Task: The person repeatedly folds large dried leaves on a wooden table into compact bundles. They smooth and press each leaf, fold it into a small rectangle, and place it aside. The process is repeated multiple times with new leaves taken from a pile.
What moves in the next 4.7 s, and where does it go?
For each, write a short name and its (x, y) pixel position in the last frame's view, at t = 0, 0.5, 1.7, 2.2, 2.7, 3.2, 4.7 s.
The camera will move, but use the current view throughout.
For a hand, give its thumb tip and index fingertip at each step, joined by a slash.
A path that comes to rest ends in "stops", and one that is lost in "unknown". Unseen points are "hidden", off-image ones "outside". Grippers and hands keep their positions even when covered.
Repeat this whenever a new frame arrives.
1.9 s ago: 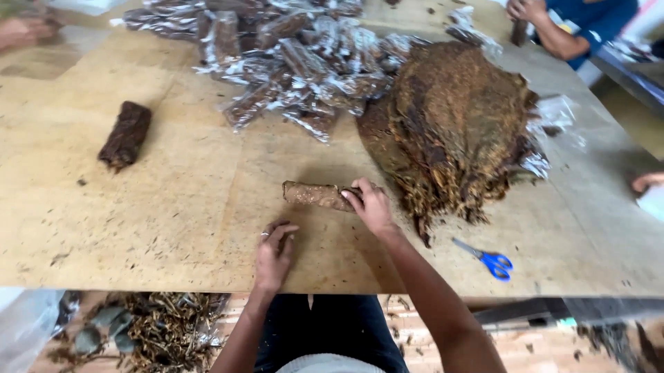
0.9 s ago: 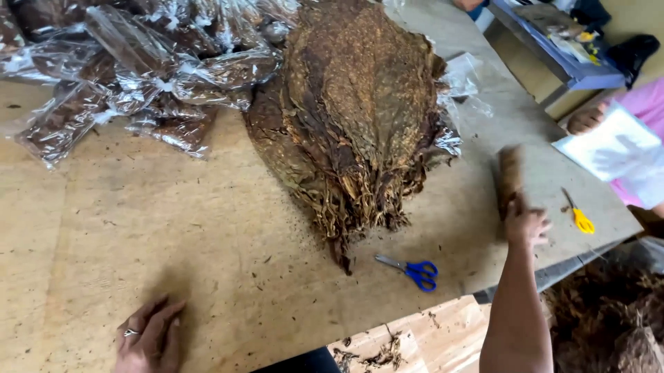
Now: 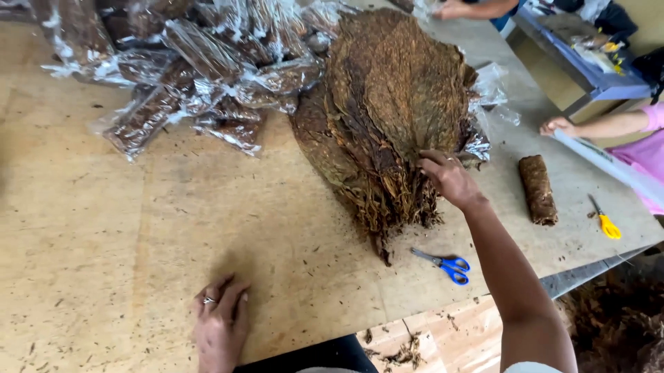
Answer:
large golden-brown dried leaf: (403, 88) (403, 93) (196, 201) (250, 230) (219, 240) (251, 228) (248, 225)
left hand: (244, 295)/(247, 284) (244, 296)/(248, 286) (230, 301)/(207, 274) (180, 274)/(168, 279) (225, 294)/(224, 300) (209, 248)/(192, 241) (224, 295)/(247, 261)
right hand: (429, 170)/(416, 166) (388, 174)/(381, 146) (332, 191)/(334, 184) (356, 195)/(361, 212) (198, 243)/(200, 214) (201, 267)/(189, 225) (276, 240)/(248, 235)

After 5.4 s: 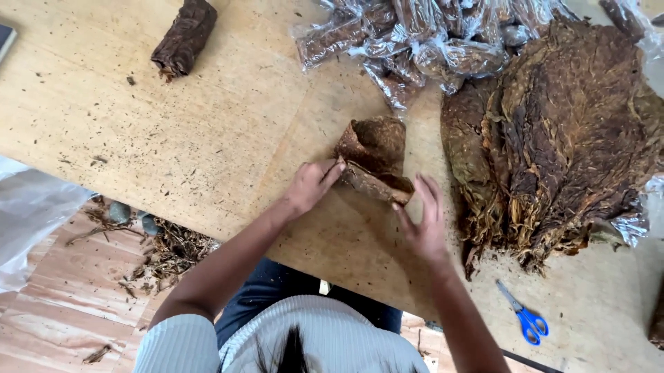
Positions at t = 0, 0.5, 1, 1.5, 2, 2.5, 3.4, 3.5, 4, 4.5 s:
large golden-brown dried leaf: (373, 161) (377, 159) (360, 163) (363, 163) (352, 139) (379, 162) outside outside stops
large dried leaf with dark patches: (576, 119) (576, 119) (576, 119) (576, 119) (576, 119) (576, 119) (576, 119) (576, 119) (576, 119) (594, 123)
left hand: (343, 173)/(331, 186) (350, 167)/(374, 141) (333, 141)/(349, 136) (338, 161)/(344, 155) (335, 123)/(330, 118) (386, 155)/(367, 154) (540, 263)/(561, 247) (530, 254)/(549, 242) (529, 238)/(555, 235) (539, 232)/(558, 225)
right hand: (391, 210)/(410, 184) (370, 202)/(369, 181) (381, 188)/(376, 180) (394, 160)/(394, 153) (378, 155)/(380, 140) (400, 167)/(399, 159) outside (661, 328)/outside (590, 248)/(604, 234) (599, 217)/(593, 202)

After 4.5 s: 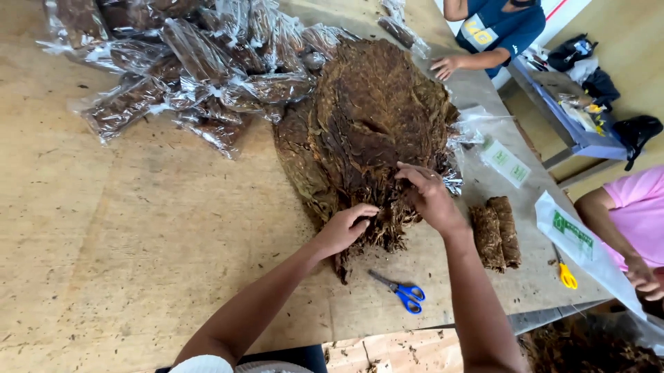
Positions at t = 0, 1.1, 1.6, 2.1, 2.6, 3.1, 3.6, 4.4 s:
large dried leaf with dark patches: (382, 116) (196, 142) (198, 206) (203, 228) (271, 177) (248, 214) (186, 226) (186, 222)
left hand: (365, 220)/(377, 208) (127, 223)/(216, 203) (38, 242)/(62, 226) (110, 268)/(101, 254) (104, 175)/(65, 140) (88, 233)/(67, 226) (154, 289)/(151, 282) (102, 248)/(87, 235)
right hand: (404, 189)/(392, 179) (215, 99)/(178, 66) (323, 150)/(302, 148) (276, 205)/(300, 218) (348, 185)/(351, 180) (328, 191)/(344, 190) (178, 248)/(126, 203) (131, 289)/(134, 244)

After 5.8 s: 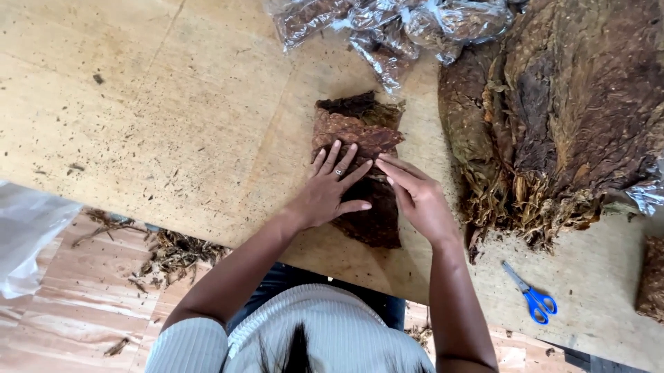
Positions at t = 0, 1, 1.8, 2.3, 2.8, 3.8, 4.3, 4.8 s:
large dried leaf with dark patches: (358, 168) (360, 174) (367, 149) (361, 147) (360, 152) (351, 122) (371, 134) (524, 211)
left hand: (372, 208)/(372, 163) (364, 177)/(374, 171) (346, 179)/(357, 170) (330, 158)/(350, 161) (341, 176)/(346, 164) (328, 93)/(322, 88) (369, 126)/(367, 129) (497, 198)/(493, 162)
right hand: (387, 184)/(375, 162) (399, 224)/(380, 187) (406, 165)/(409, 153) (393, 169)/(378, 158) (389, 172)/(386, 162) (376, 128)/(371, 118) (392, 136)/(384, 138) (540, 237)/(538, 209)

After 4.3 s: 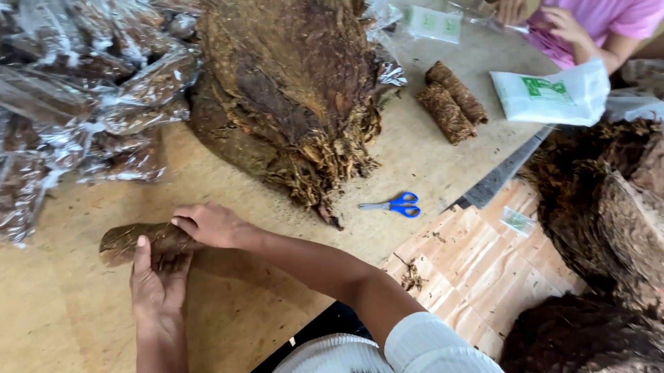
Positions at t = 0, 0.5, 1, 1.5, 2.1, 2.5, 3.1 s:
large dried leaf with dark patches: (150, 241) (287, 191) (594, 86) (456, 101) (439, 103) stops
left hand: (142, 239)/(153, 235) (269, 197)/(249, 173) (298, 251)/(291, 225) (291, 251)/(295, 233) (290, 254)/(294, 235) (291, 255)/(295, 237) (293, 257)/(297, 239)
right hand: (175, 222)/(177, 226) (315, 195)/(301, 176) (581, 111)/(593, 105) (474, 115)/(473, 108) (453, 131)/(442, 112) (421, 123)/(440, 103) (411, 124)/(423, 97)

